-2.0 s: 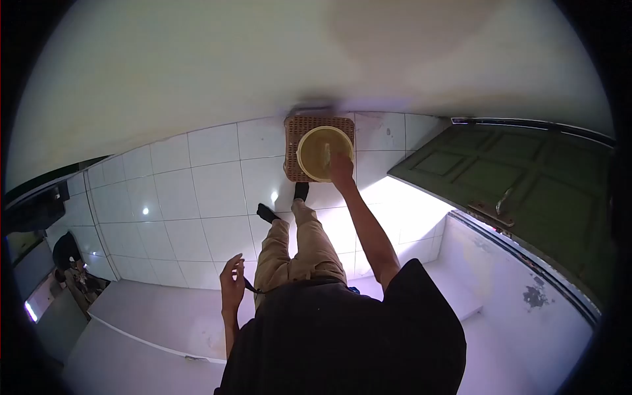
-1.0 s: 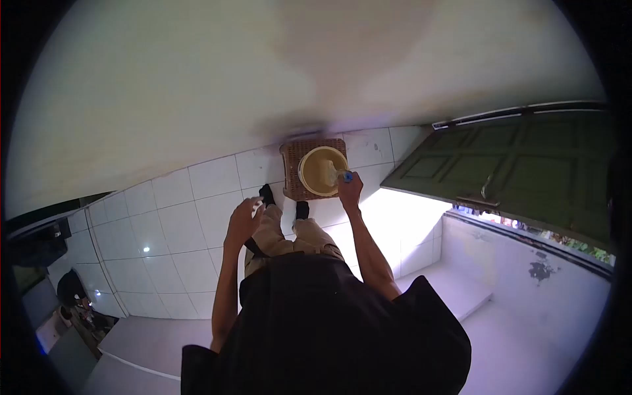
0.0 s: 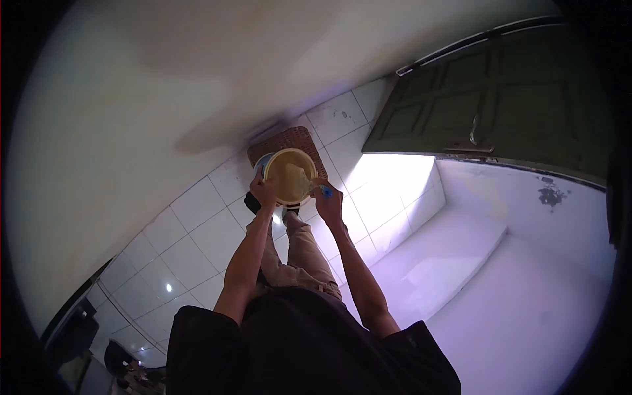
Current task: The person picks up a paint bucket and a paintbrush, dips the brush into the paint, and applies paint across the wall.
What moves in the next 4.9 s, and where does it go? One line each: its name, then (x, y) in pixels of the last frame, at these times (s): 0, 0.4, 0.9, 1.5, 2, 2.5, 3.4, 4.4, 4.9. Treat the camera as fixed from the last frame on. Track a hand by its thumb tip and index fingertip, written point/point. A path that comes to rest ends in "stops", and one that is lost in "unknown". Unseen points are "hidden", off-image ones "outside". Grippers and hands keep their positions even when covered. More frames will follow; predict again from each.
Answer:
paint bucket: (288, 177) (274, 205) (248, 281) (228, 322) (203, 363) (177, 380) (117, 359) (116, 348) (118, 348)
paintbrush with blue handle: (309, 186) (301, 210) (275, 259) (245, 303) (214, 366) (175, 378) (115, 361) (117, 346) (115, 350)
left hand: (268, 178)/(263, 165) (247, 211)/(240, 194) (236, 299)/(208, 281) (233, 335)/(203, 326) (209, 371)/(187, 362) (189, 386)/(170, 378) (131, 368)/(120, 362) (120, 354)/(109, 342) (121, 352)/(109, 342)
right hand: (316, 186)/(314, 182) (309, 208)/(310, 204) (288, 249)/(280, 249) (265, 292)/(257, 291) (244, 368)/(231, 374) (196, 380)/(190, 385) (124, 363)/(118, 365) (115, 347)/(114, 340) (113, 350)/(113, 347)

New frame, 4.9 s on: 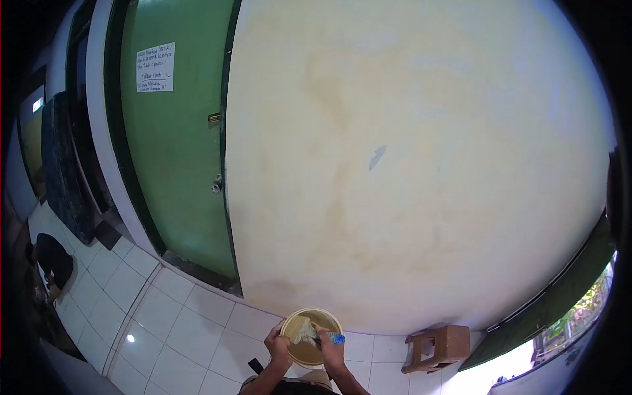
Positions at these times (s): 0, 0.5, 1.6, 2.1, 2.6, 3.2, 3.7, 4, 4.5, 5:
paint bucket: (311, 337) (303, 336) (293, 336) (289, 335) (289, 334) (286, 331) (283, 330) (284, 330) (279, 330) (295, 340)
paintbrush with blue handle: (313, 333) (309, 336) (323, 337) (315, 336) (322, 334) (321, 336) (321, 336) (318, 338) (311, 342) (310, 345)
left hand: (289, 342)/(287, 321) (281, 341)/(281, 320) (269, 336)/(268, 320) (266, 340)/(263, 320) (266, 340)/(263, 321) (262, 339)/(259, 319) (262, 339)/(257, 319) (261, 337)/(258, 315) (261, 333)/(261, 313) (274, 336)/(277, 321)
right hand: (318, 329)/(317, 329) (314, 336)/(311, 332) (333, 341)/(329, 336) (326, 337)/(322, 334) (338, 331)/(335, 331) (343, 335)/(338, 334) (341, 337)/(334, 335) (337, 336)/(330, 332) (320, 344)/(315, 342) (312, 348)/(311, 345)

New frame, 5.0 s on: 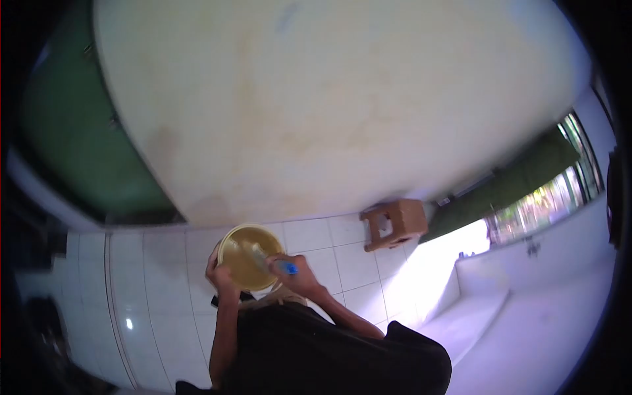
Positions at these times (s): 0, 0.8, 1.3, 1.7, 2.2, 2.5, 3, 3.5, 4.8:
paint bucket: (251, 258) (292, 263) (345, 285) (382, 308) (421, 305) (449, 280) (466, 258) (479, 245) (495, 230)
paintbrush with blue handle: (269, 261) (312, 266) (370, 292) (411, 323) (440, 316) (457, 290) (478, 267) (494, 248) (502, 234)
left hand: (227, 262)/(224, 243) (270, 266)/(273, 244) (326, 289)/(329, 265) (369, 313)/(372, 291) (409, 303)/(411, 285) (439, 274)/(440, 262) (460, 255)/(460, 244) (478, 243)/(474, 233) (492, 228)/(491, 223)
right hand: (271, 264)/(270, 260) (315, 266)/(312, 270) (374, 293)/(369, 296) (418, 321)/(410, 321) (448, 316)/(445, 315) (467, 290)/(461, 292) (485, 268)/(481, 270) (497, 247)/(494, 248) (506, 237)/(503, 239)

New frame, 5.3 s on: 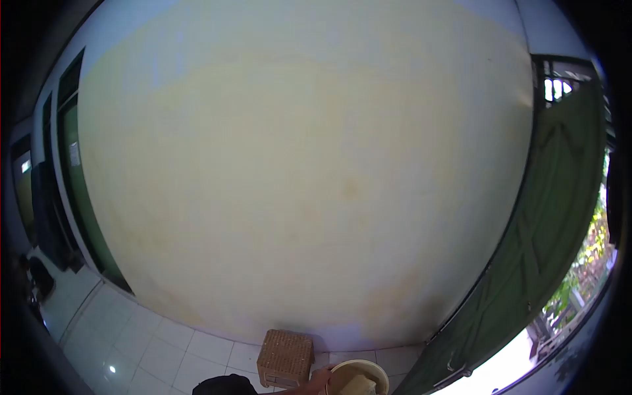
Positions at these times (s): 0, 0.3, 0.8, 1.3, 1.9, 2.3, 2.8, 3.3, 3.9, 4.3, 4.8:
paint bucket: (358, 388) (352, 379) (363, 361) (394, 334) (392, 339) (413, 325) (420, 327) (418, 320) (423, 318) (423, 318) (430, 312)
paintbrush with blue handle: (366, 394) (362, 384) (383, 371) (411, 337) (421, 324) (426, 322) (434, 319) (439, 309) (446, 304) stops

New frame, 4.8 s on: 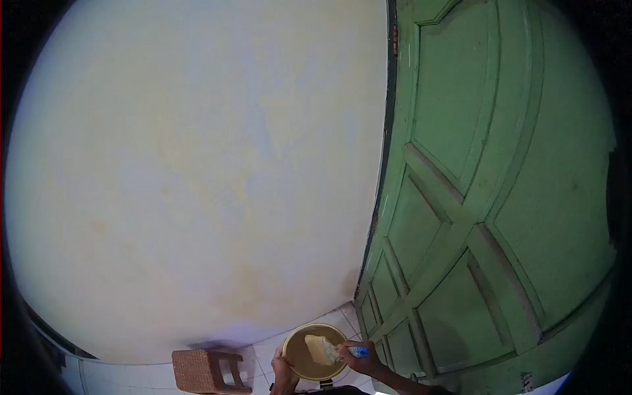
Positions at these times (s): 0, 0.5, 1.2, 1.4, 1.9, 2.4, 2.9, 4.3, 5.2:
paint bucket: (316, 352) (310, 347) (292, 338) (289, 334) (285, 317) (298, 315) (306, 306) (293, 314) (290, 314)
paintbrush with blue handle: (333, 351) (334, 341) (324, 345) (320, 340) (317, 326) (303, 308) (329, 307) (381, 64) (386, 62)
left hand: (286, 348)/(292, 339) (284, 344)/(291, 332) (266, 339)/(271, 324) (264, 335)/(269, 320) (263, 319)/(266, 303) (273, 317)/(276, 304) (276, 304)/(283, 300) (268, 321)/(273, 319) (272, 325)/(270, 324)
right hand: (338, 349)/(336, 348) (341, 338)/(338, 338) (341, 340)/(334, 342) (327, 341)/(329, 339) (326, 326)/(322, 321) (307, 315)/(309, 307) (337, 303)/(336, 300) (393, 71)/(390, 66) (395, 66)/(393, 63)

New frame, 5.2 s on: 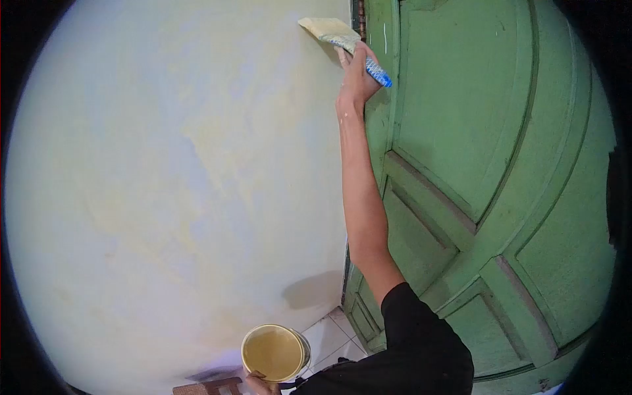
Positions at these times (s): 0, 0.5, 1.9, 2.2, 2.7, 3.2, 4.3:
paint bucket: (275, 354) (281, 357) (288, 347) (288, 348) (285, 355) (294, 344) (311, 259)
paintbrush with blue handle: (346, 42) (338, 43) (318, 77) (303, 158) (322, 135) (312, 128) (293, 143)
left hand: (258, 370)/(257, 367) (267, 375)/(266, 371) (268, 362)/(266, 350) (265, 360)/(265, 348) (264, 370)/(264, 357) (272, 352)/(273, 341) (283, 259)/(283, 258)
right hand: (359, 47)/(356, 42) (353, 42)/(350, 43) (333, 88)/(328, 80) (316, 172)/(315, 163) (343, 148)/(340, 139) (329, 141)/(326, 133) (305, 155)/(300, 141)

